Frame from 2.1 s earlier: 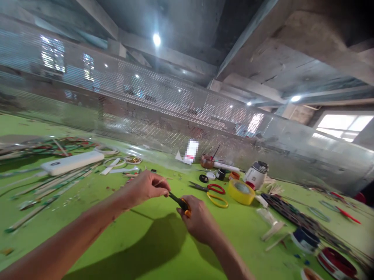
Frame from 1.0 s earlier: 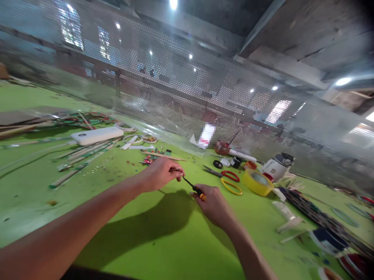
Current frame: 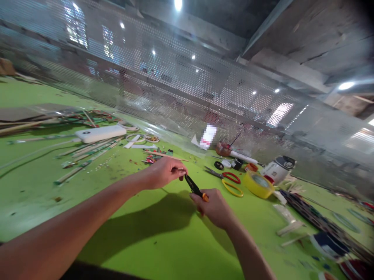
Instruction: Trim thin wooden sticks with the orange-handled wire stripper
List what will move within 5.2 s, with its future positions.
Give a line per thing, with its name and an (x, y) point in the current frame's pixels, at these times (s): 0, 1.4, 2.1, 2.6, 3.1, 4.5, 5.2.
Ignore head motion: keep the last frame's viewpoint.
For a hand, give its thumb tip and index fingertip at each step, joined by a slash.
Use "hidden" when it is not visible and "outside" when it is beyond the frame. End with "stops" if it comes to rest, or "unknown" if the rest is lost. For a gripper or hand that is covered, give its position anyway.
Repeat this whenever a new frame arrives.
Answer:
right hand: (192, 196)/(198, 210) (191, 201)/(188, 212) stops

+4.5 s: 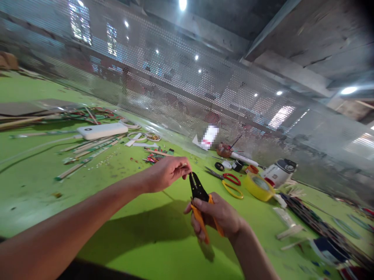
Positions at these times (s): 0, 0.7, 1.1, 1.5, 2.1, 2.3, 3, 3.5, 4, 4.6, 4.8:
orange-handled wire stripper: (200, 198) (200, 199) (199, 200) (195, 198) (232, 240) outside hidden hidden hidden hidden hidden
left hand: (190, 171)/(188, 177) (190, 173)/(184, 178) (189, 173)/(183, 180) (189, 172)/(186, 173) (200, 179)/(202, 186) (232, 265)/(229, 272) unknown
right hand: (197, 201)/(186, 212) (193, 201)/(188, 211) (190, 203)/(187, 214) (185, 202)/(185, 211) (224, 243)/(229, 260) outside unknown

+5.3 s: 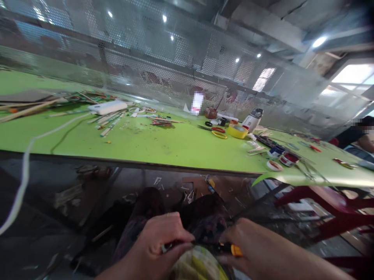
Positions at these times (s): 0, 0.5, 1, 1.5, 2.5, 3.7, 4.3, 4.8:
orange-handled wire stripper: (227, 249) (229, 248) (233, 256) (228, 250) (240, 246) (238, 242) stops
thin wooden stick: (164, 248) (166, 249) (174, 257) (170, 251) hidden (197, 235) stops
left hand: (196, 245)/(193, 247) (196, 245)/(195, 244) (201, 252)/(199, 253) (193, 247)/(193, 250) (199, 233)/(201, 247) (197, 235)/(200, 250) stops
right hand: (224, 264)/(206, 250) (226, 265)/(217, 256) (233, 270)/(223, 266) (230, 250)/(215, 251) (237, 249)/(238, 256) (248, 240)/(241, 245) (247, 241)/(242, 246) (256, 241)/(245, 246)

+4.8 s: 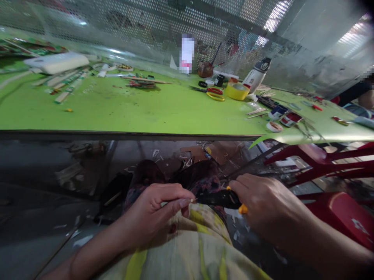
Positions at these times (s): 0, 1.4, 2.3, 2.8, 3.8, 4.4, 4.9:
orange-handled wire stripper: (231, 200) (225, 195) (223, 194) (220, 199) (205, 199) (209, 199) (209, 199)
thin wooden stick: (189, 201) hidden hidden (131, 210) (116, 214) (116, 211) (115, 206)
left hand: (188, 201)/(190, 214) (187, 201)/(190, 211) (190, 203)/(189, 214) (187, 204)/(190, 209) (182, 221)/(173, 208) (174, 211)/(177, 206) (179, 218)/(175, 203)
right hand: (250, 199)/(238, 204) (242, 190)/(235, 195) (239, 189)/(233, 192) (237, 196)/(228, 199) (215, 200)/(212, 201) (223, 200)/(216, 198) (224, 199)/(217, 200)

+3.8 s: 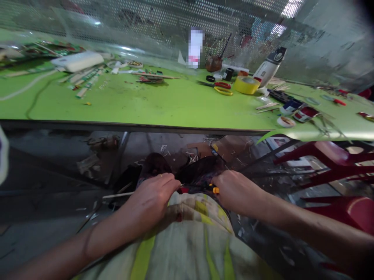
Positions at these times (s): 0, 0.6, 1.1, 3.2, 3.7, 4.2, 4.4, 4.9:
orange-handled wire stripper: (209, 189) (212, 189) (212, 189) (218, 182) (227, 196) (221, 193) (221, 191) (217, 191)
thin wooden stick: (127, 194) (128, 193) (127, 188) (130, 187) (167, 202) (183, 181) (181, 180) (178, 178)
left hand: (185, 206)/(178, 195) (178, 197)/(182, 194) (183, 204)/(180, 190) (184, 217)/(188, 209) (177, 188)/(182, 191) (195, 183)/(183, 201) (193, 181)/(179, 199) (193, 181)/(188, 196)
right hand: (218, 190)/(216, 192) (226, 191)/(220, 189) (227, 190)/(220, 191) (212, 192)/(217, 198) (221, 203)/(227, 211) (218, 197)/(216, 197) (222, 197)/(215, 190) (216, 194)/(211, 190)

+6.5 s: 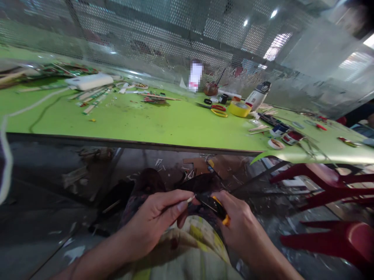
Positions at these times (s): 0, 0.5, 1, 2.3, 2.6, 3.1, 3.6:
orange-handled wire stripper: (219, 209) (218, 210) (217, 208) (214, 208) (217, 207) (216, 206) (213, 203)
thin wooden stick: (189, 200) (188, 201) (187, 200) (188, 191) (188, 192) (167, 222) (169, 203)
left hand: (189, 204)/(191, 220) (187, 204)/(185, 224) (187, 205)/(191, 216) (192, 194)/(189, 207) (191, 196)/(191, 205) (196, 205)/(187, 217) (192, 202)/(182, 214)
right hand: (219, 217)/(208, 206) (221, 218)/(208, 205) (226, 219)/(210, 203) (216, 214)/(206, 199) (224, 211)/(212, 198) (233, 201)/(223, 200) (226, 201)/(215, 192)

